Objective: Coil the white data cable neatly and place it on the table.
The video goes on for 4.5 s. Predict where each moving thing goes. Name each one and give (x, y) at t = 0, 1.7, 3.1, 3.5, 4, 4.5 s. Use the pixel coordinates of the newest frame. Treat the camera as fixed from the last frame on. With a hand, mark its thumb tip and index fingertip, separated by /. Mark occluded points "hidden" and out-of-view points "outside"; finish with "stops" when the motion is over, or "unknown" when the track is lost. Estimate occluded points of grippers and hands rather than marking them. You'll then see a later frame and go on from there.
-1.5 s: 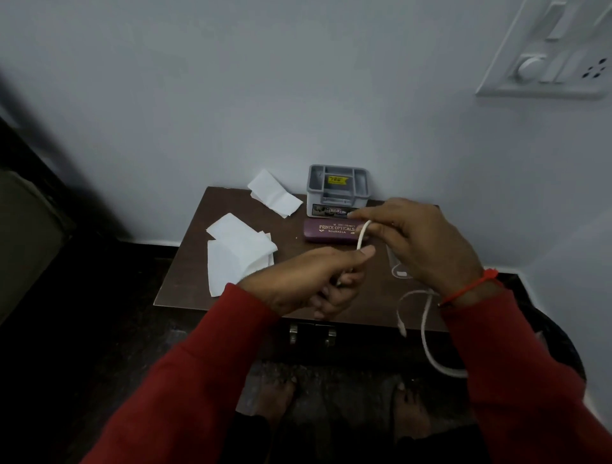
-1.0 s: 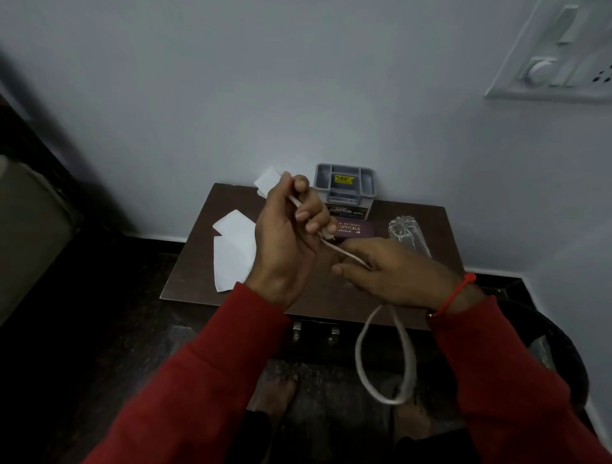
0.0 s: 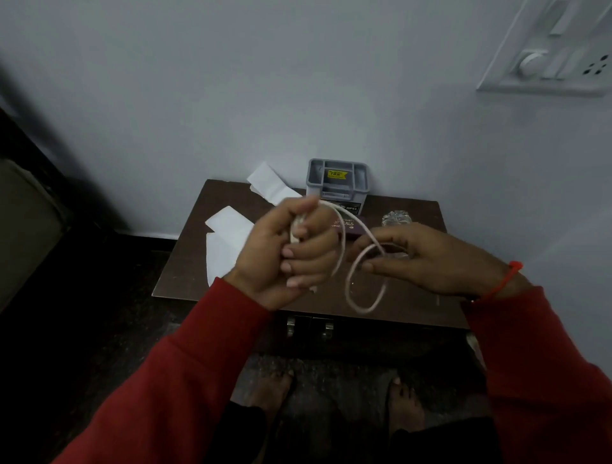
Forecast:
white data cable: (344, 225) (270, 200) (333, 261) (325, 250) (315, 250) (283, 238)
loose bunch of white tissues: (226, 241) (297, 323) (363, 399) stops
left hand: (326, 200)/(305, 232) (294, 179)/(304, 201) (343, 218)/(340, 281) (335, 217)/(325, 268) (305, 206)/(293, 257) (274, 198)/(277, 251)
right hand: (364, 266)/(350, 259) (321, 268)/(333, 283) (342, 245)/(338, 233) (339, 236)/(329, 233) (311, 227)/(303, 217) (291, 224)/(281, 211)

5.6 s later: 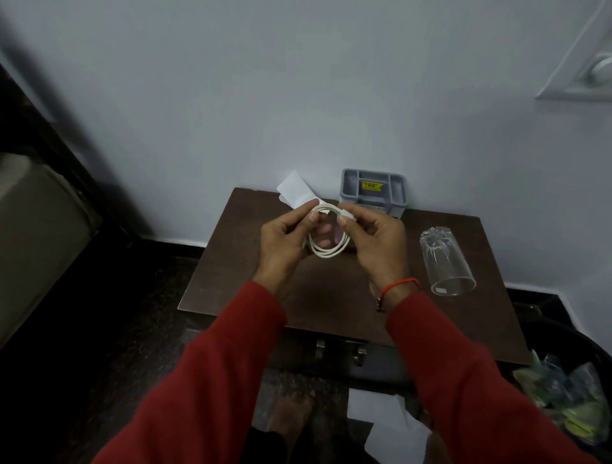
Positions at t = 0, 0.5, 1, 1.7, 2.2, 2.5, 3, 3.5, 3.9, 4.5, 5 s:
white data cable: (329, 231) (267, 221) (277, 205) (300, 207) (295, 206) (306, 206) (312, 206) (308, 207) (308, 205) (313, 206) (315, 207)
narrow folded white tissue: (297, 190) (296, 191) (296, 260) (313, 269) stops
left hand: (317, 216)/(321, 204) (251, 213)/(250, 206) (261, 200)/(263, 194) (288, 198)/(286, 195) (284, 201)/(282, 198) (294, 204)/(294, 203) (305, 197)/(303, 194) (326, 221)/(317, 200) (322, 212)/(322, 197) (313, 207)/(314, 203) (312, 212)/(315, 204)
right hand: (339, 220)/(339, 203) (302, 223)/(298, 207) (307, 284)/(308, 268) (333, 271)/(327, 264) (333, 270)/(326, 262) (330, 271)/(323, 265) (328, 266)/(323, 256) (330, 268)/(324, 257) (335, 265)/(329, 255) stops

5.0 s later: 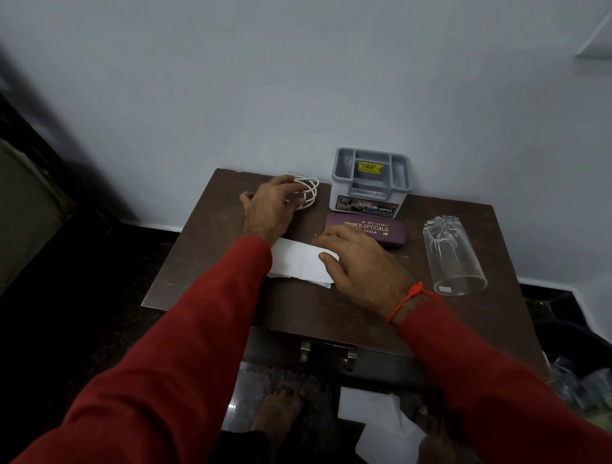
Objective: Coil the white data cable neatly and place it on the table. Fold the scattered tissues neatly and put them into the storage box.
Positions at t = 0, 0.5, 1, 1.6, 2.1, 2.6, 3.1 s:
narrow folded white tissue: (302, 262) (302, 262) (302, 262) (302, 262) (302, 262) (338, 277) (350, 339)
left hand: (300, 197)/(305, 188) (291, 213)/(313, 197) (297, 190)/(296, 178) (291, 190)/(296, 178) (298, 204)/(299, 199) (330, 277)/(321, 272) (344, 341)/(366, 328)
right hand: (324, 257)/(317, 246) (323, 258)/(316, 248) (326, 256)/(319, 246) (327, 253)/(320, 243) (358, 248)/(339, 231) (413, 295)/(399, 282) (404, 403)/(388, 400)

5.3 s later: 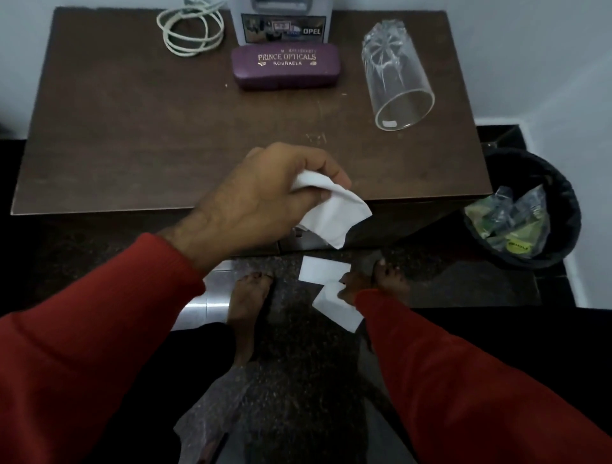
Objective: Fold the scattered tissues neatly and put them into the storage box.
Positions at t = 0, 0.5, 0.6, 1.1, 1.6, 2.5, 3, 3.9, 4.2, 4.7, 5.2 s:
narrow folded white tissue: (332, 208) (324, 210) (323, 211) (330, 191) (237, 99) (245, 115) (239, 112) hidden hidden (281, 157) (287, 153)
loose bunch of white tissues: (331, 291) (327, 295) (327, 295) (323, 299) (310, 264) (313, 66) (313, 50) (245, 98) (238, 83) (221, 156) (232, 180)
left hand: (329, 190)/(350, 186) (324, 198)/(343, 194) (323, 200)/(343, 195) (322, 175)/(345, 159) (204, 104)/(207, 71) (274, 118)/(269, 79) (238, 113)/(212, 92) (233, 60)/(231, 70) (208, 77)/(199, 72) (256, 100)/(254, 93) (245, 49)/(278, 106)

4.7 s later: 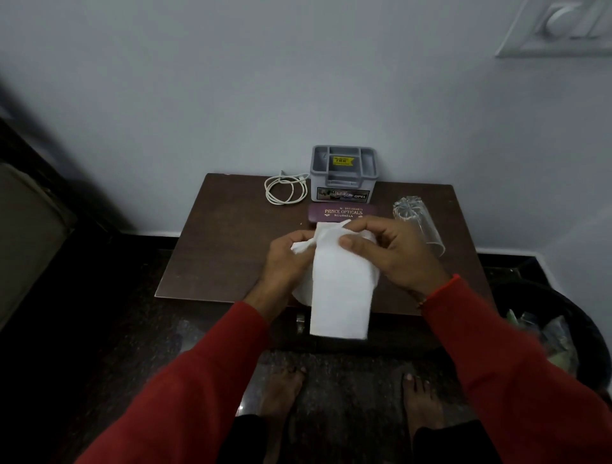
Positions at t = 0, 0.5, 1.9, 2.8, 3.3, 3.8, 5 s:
narrow folded white tissue: (341, 282) (345, 279) (359, 241) (368, 207) (319, 254) (354, 227) (330, 239)
loose bunch of white tissues: (304, 277) (307, 292) (340, 284) (324, 267) (306, 284) (315, 266) (319, 293)
left hand: (327, 244)/(326, 241) (328, 224)/(339, 247) (333, 220)/(342, 243) (308, 227)/(314, 245) (292, 226)/(318, 245) (297, 219)/(312, 243) (324, 224)/(323, 223)
right hand: (343, 241)/(340, 235) (347, 241)/(347, 223) (381, 209)/(390, 203) (391, 201)/(394, 198) (339, 267)/(339, 252) (365, 231)/(363, 214) (338, 241)/(339, 228)

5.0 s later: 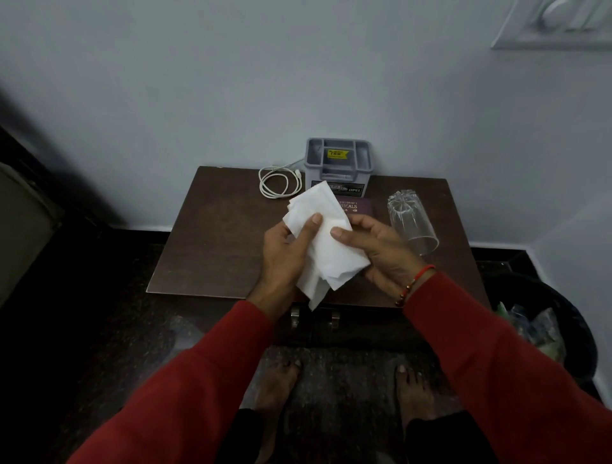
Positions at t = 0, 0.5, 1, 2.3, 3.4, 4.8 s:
narrow folded white tissue: (325, 232) (324, 210) (392, 133) (367, 150) (368, 144) (368, 144)
loose bunch of white tissues: (314, 287) (314, 261) (310, 247) (308, 247) (335, 235) (338, 233)
left hand: (318, 217)/(318, 217) (304, 210)/(303, 209) (296, 212)/(299, 211) (302, 210)/(305, 211) (332, 229)/(327, 217) (331, 228)/(327, 204)
right hand: (333, 235)/(334, 222) (352, 219)/(353, 204) (420, 133)/(413, 125) (378, 133)/(384, 124) (345, 217)/(337, 219) (349, 217)/(342, 211)

